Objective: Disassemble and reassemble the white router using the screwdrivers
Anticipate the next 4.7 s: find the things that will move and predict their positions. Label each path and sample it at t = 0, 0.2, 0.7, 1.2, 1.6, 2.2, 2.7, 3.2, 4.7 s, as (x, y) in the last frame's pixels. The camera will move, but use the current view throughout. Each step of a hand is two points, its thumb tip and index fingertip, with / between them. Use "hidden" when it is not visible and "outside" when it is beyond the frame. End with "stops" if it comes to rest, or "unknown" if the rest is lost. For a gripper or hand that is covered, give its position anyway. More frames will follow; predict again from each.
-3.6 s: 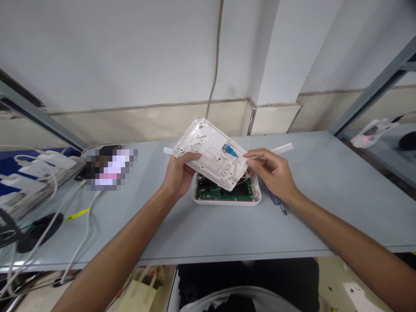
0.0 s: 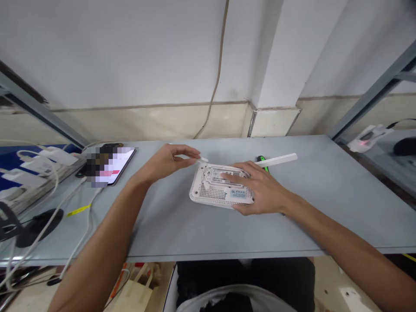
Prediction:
white perforated router cover: (222, 185) (223, 184) (223, 184) (226, 185) (226, 184) (227, 184) (224, 177) (226, 175) (229, 184)
white router body with antennas: (222, 195) (222, 194) (223, 193) (225, 194) (226, 194) (226, 193) (224, 185) (226, 183) (229, 192)
left hand: (198, 163)/(201, 158) (201, 194)/(213, 159) (200, 200)/(211, 162) (203, 199)/(213, 164) (204, 201)/(216, 169) (191, 149)/(190, 142) (176, 135)/(169, 140) (194, 145)/(190, 134) (218, 164)/(221, 167)
right hand: (234, 205)/(222, 176) (233, 205)/(221, 175) (230, 206)/(222, 172) (236, 206)/(227, 176) (238, 205)/(228, 175) (268, 151)/(265, 146) (276, 141)/(282, 141) (262, 148)/(265, 128) (238, 171)/(234, 160)

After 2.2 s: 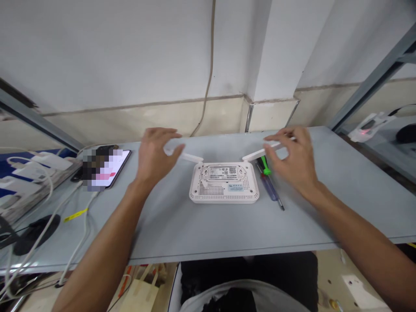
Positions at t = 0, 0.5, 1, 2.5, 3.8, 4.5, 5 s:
white perforated router cover: (224, 181) (221, 174) (224, 172) (228, 181) (238, 188) (230, 189) (213, 176)
white router body with antennas: (224, 191) (221, 183) (224, 181) (228, 190) (238, 195) (231, 196) (213, 185)
left hand: (186, 147)/(184, 140) (169, 133)/(163, 139) (188, 144)/(184, 132) (214, 162)/(218, 164) (219, 164)/(220, 161) (215, 161)/(208, 160) (199, 157)/(196, 152)
right hand: (265, 146)/(262, 141) (273, 135)/(279, 134) (259, 143)/(261, 122) (236, 168)/(231, 157) (242, 154)/(237, 157) (243, 158)/(237, 157) (263, 152)/(259, 151)

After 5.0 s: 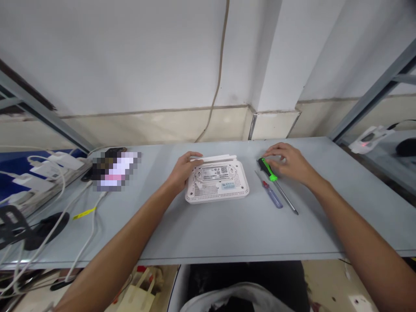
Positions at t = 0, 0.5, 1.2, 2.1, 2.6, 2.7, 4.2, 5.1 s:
white perforated router cover: (217, 180) (230, 178) (232, 178) (234, 179) stops
white router body with antennas: (217, 189) (230, 187) (232, 187) (234, 188) stops
green and black screwdriver: (274, 179) (272, 167) hidden (287, 179) stops
left hand: (205, 161)/(202, 157) (222, 172)/(218, 154) (224, 173)/(227, 162) (226, 171)/(228, 160) (225, 171)/(228, 161) (225, 172)/(227, 161) (217, 165)/(225, 161) (217, 165)/(223, 162)
right hand: (267, 159)/(263, 158) (263, 168)/(258, 166) (259, 157)/(253, 159) (256, 163)/(253, 167) (256, 165)/(253, 170) (255, 169)/(252, 172) (263, 163)/(263, 161) (259, 160)/(258, 163)

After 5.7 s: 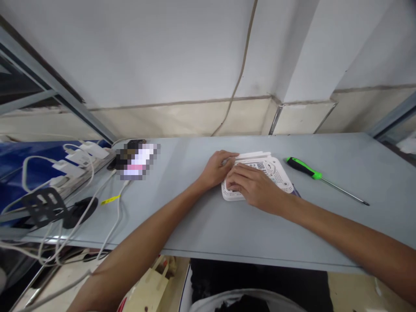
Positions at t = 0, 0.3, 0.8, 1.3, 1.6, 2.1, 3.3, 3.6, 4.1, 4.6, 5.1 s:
green and black screwdriver: (318, 176) (318, 176) (318, 176) (318, 176) (318, 176) (318, 176) (325, 126) (327, 129) (317, 137) (309, 138) (307, 138)
left hand: (234, 158)/(241, 156) (234, 158)/(241, 156) (234, 156)/(241, 154) (235, 156)/(242, 154) (235, 156)/(242, 154) (236, 155)/(242, 153) (242, 164)/(248, 156) (241, 162)/(246, 156) stops
right hand: (232, 180)/(232, 190) (234, 184)/(230, 194) (231, 180)/(232, 188) (231, 178)/(231, 187) (234, 183)/(232, 190) (239, 193)/(236, 200) (315, 133)/(362, 86) (315, 132)/(366, 85) (305, 135)/(329, 97) (305, 124)/(314, 105) (299, 117)/(306, 111)

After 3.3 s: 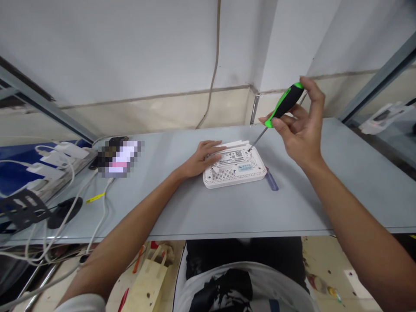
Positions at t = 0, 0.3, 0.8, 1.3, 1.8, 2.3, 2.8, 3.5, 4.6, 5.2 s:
green and black screwdriver: (273, 118) (275, 120) (263, 128) (257, 130) (254, 130) (255, 132) (260, 129) (263, 128) (262, 129) (267, 128)
left hand: (221, 156)/(227, 148) (221, 154)/(226, 148) (221, 152)/(226, 149) (221, 152)/(227, 149) (220, 152)/(227, 149) (223, 150)/(228, 149) (217, 144)/(220, 150) stops
right hand: (274, 123)/(305, 81) (274, 123)/(306, 79) (265, 126)/(277, 92) (261, 116)/(269, 98) (256, 110)/(264, 104) (281, 82)/(280, 76) (260, 104)/(259, 99) (262, 97)/(260, 90) (257, 106)/(258, 91) (271, 103)/(259, 91)

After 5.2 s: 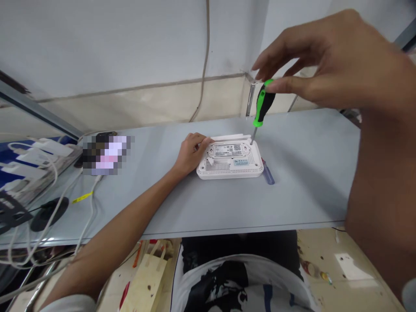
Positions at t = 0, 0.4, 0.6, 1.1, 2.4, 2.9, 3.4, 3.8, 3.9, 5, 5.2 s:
green and black screwdriver: (260, 117) (260, 116) (260, 119) (258, 120) (256, 120) (254, 121) (257, 119) (274, 78) (236, 107) (187, 145) (182, 147)
left hand: (208, 139)/(214, 144) (209, 139)/(214, 144) (208, 139)/(214, 144) (210, 140)/(215, 146) (213, 144)/(214, 148) (227, 158)/(228, 147) (228, 185)/(232, 144) (216, 183)/(222, 138) (218, 182)/(222, 139) (221, 179)/(222, 145) (221, 179)/(222, 144)
right hand: (265, 90)/(252, 76) (271, 84)/(262, 76) (259, 87)/(259, 81) (268, 92)/(255, 92) (247, 109)/(246, 107) (250, 102)/(250, 101) (257, 105)/(245, 98) (269, 68)/(254, 55) (244, 84)/(233, 73) (180, 138)/(170, 129) (177, 142)/(171, 131)

